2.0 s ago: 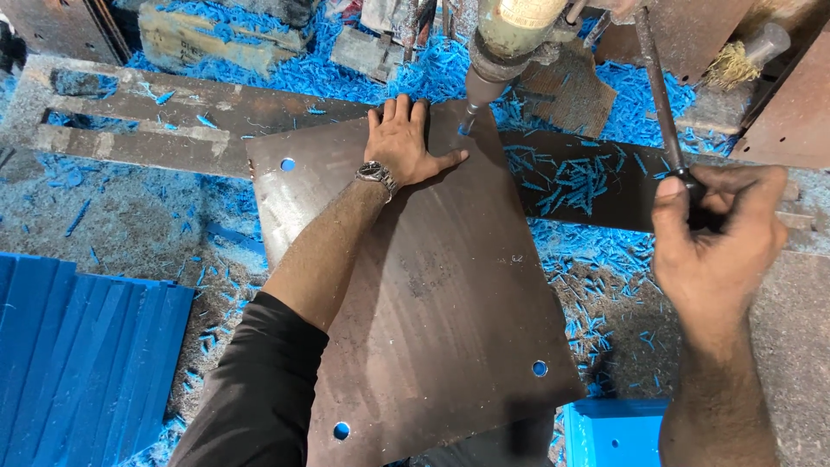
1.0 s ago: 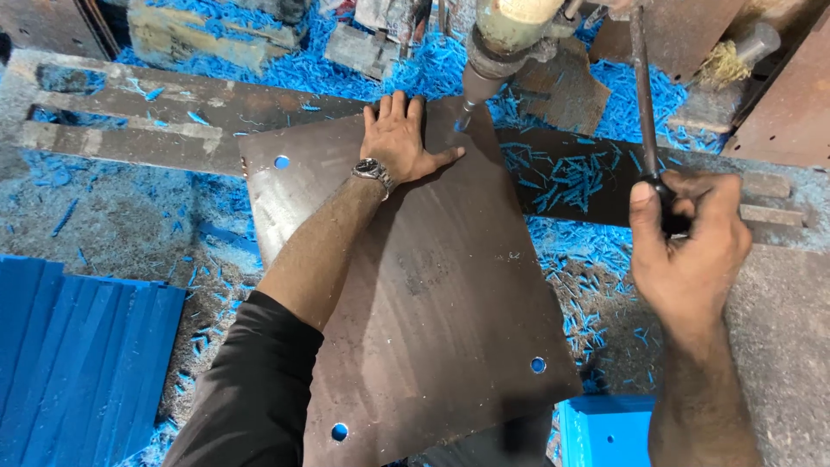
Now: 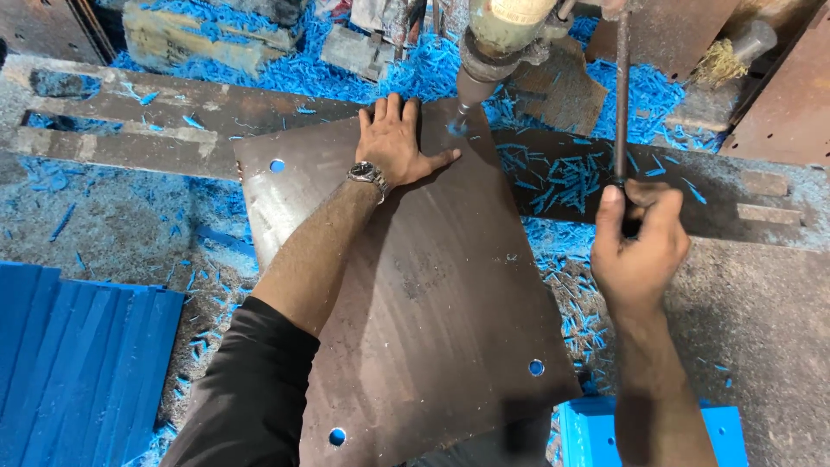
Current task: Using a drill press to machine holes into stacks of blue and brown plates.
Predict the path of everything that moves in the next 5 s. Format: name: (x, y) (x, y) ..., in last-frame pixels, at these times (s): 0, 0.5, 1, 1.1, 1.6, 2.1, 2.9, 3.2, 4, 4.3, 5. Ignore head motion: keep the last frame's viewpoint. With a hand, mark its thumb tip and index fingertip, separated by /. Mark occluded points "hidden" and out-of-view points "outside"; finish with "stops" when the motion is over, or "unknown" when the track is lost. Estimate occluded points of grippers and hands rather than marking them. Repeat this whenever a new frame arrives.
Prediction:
drill press feed lever with black knob: (622, 106) (618, 101) (612, 106) (609, 98) (609, 103) (607, 101) (599, 94) (598, 95) (594, 83) (591, 87) (586, 77)
right hand: (615, 193)/(638, 196) (604, 191)/(630, 194) (591, 188)/(614, 192) (590, 187)/(614, 191) (584, 185)/(607, 190) (576, 181)/(601, 183) (565, 173)/(594, 174) (560, 169)/(585, 161) (555, 155)/(581, 149) (550, 149)/(577, 145) (544, 133)/(571, 128)

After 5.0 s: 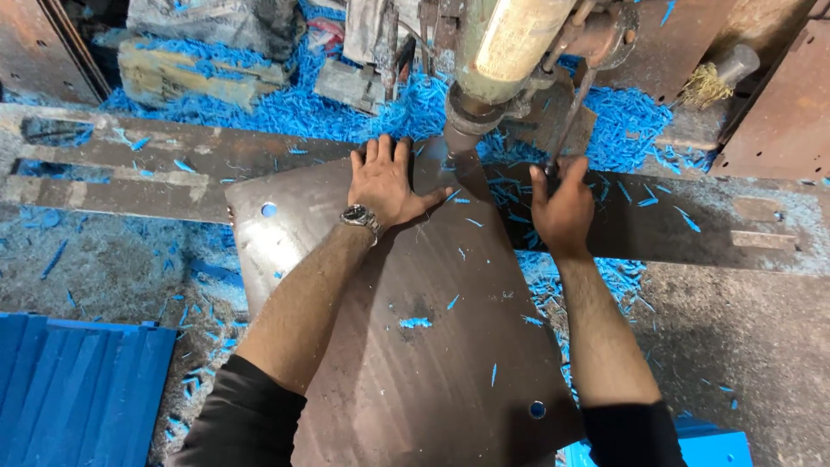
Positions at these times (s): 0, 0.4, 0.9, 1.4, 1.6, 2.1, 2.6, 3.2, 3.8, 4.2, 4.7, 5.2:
drill press feed lever with black knob: (571, 119) (568, 116) (567, 110) (562, 101) (564, 100) (562, 93) (566, 89) (556, 85) (554, 81) (556, 76) (555, 87) (579, 143)
right hand: (532, 174)/(559, 168) (533, 166)/(560, 160) (532, 154)/(559, 146) (531, 141)/(561, 132) (530, 137)/(564, 125) (530, 125)/(568, 111) (535, 110)/(570, 95) (535, 102)/(572, 82) (536, 93)/(554, 76) (553, 82)/(552, 79) (586, 67)/(555, 58) (548, 205)/(572, 192)

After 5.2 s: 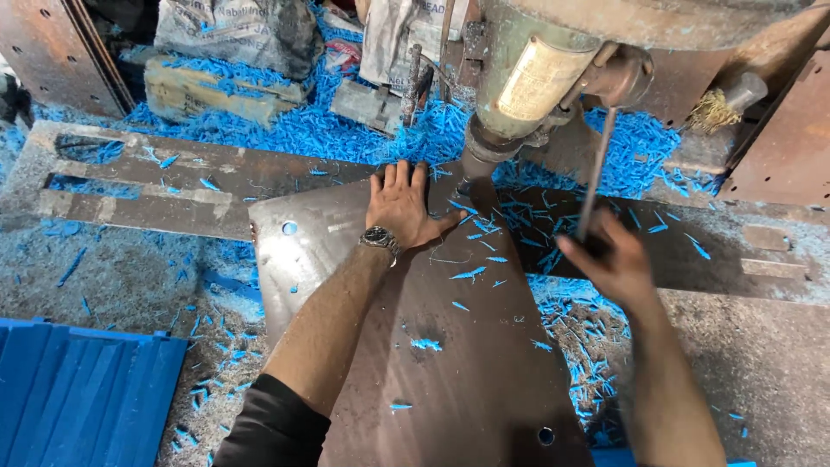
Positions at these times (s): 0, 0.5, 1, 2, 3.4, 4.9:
plate stack with brown four-hole top plate: (416, 340) (417, 333) (412, 338) (343, 349) (303, 384) (399, 338)
drill press feed lever with black knob: (597, 175) (696, 50) hidden hidden hidden hidden
left hand: (457, 215)/(417, 162) (464, 215)/(418, 164) (453, 231)/(410, 173) outside/(219, 457) (122, 438)/(123, 412) (226, 361)/(208, 347)
right hand: (563, 236)/(588, 223) (819, 52)/(790, 6) (587, 443)/(602, 429) outside (496, 450)/(528, 400) (574, 447)/(601, 409)

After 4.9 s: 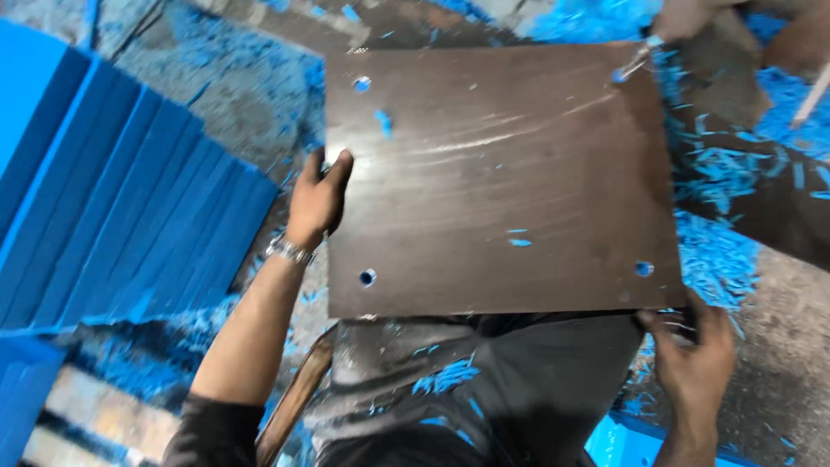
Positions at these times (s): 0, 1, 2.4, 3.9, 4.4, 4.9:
plate stack with brown four-hole top plate: (501, 179) (486, 172) (466, 169) (470, 169) stops
left hand: (343, 158)/(321, 153) (346, 145)/(334, 151) (319, 222)/(286, 238) (581, 83)/(534, 28) (572, 87)/(539, 29) (583, 88)/(536, 31)
right hand: (639, 320)/(679, 292) (637, 303)/(685, 283) (666, 269)/(674, 275) outside unknown

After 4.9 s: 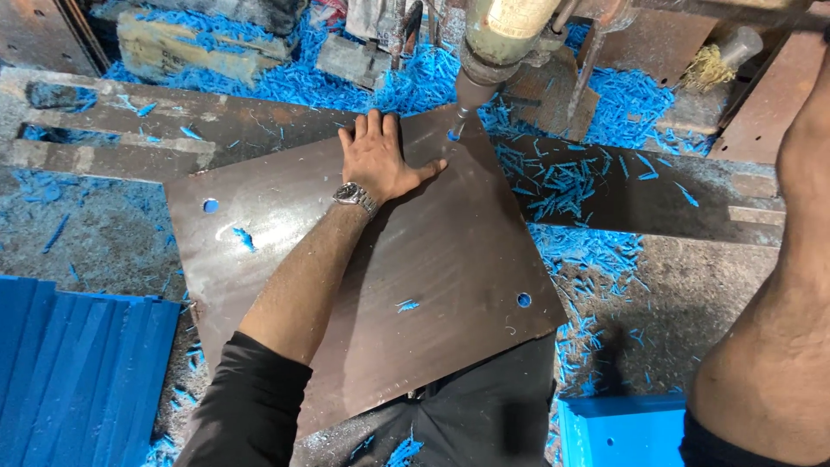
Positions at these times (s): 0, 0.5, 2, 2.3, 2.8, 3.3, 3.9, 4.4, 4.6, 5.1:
drill press feed lever with black knob: (713, 10) (668, 86) (633, 103) (630, 101) (626, 99) (616, 100) (607, 101) stops
right hand: (829, 55)/(810, 36) (705, 163)/(739, 161) (638, 193)/(669, 191) (634, 191)/(664, 185) (623, 197)/(649, 188) (605, 198)/(631, 192) (593, 192)/(612, 192) (587, 187)/(602, 190) (592, 189)/(606, 191) (580, 189)/(592, 190)

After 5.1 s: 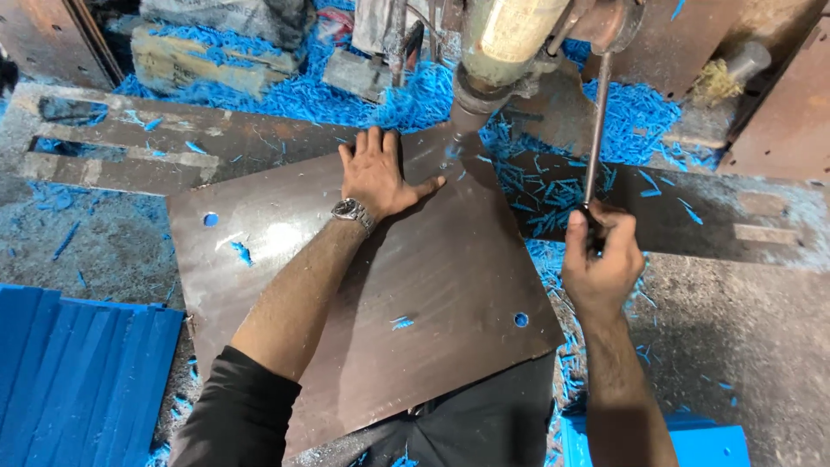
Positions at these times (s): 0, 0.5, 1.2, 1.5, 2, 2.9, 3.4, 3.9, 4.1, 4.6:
drill press feed lever with black knob: (598, 130) (587, 130) (590, 121) (590, 122) (578, 117) (573, 102) (571, 97) (569, 91) (563, 86) (566, 76)
right hand: (578, 213)/(590, 214) (561, 211)/(581, 208) (558, 198)/(586, 193) (556, 194)/(576, 187) (543, 186)/(566, 177) (537, 166)/(560, 161) (533, 148)/(557, 142) (535, 137)/(559, 128) (530, 129)/(554, 120) (531, 110)/(557, 103)

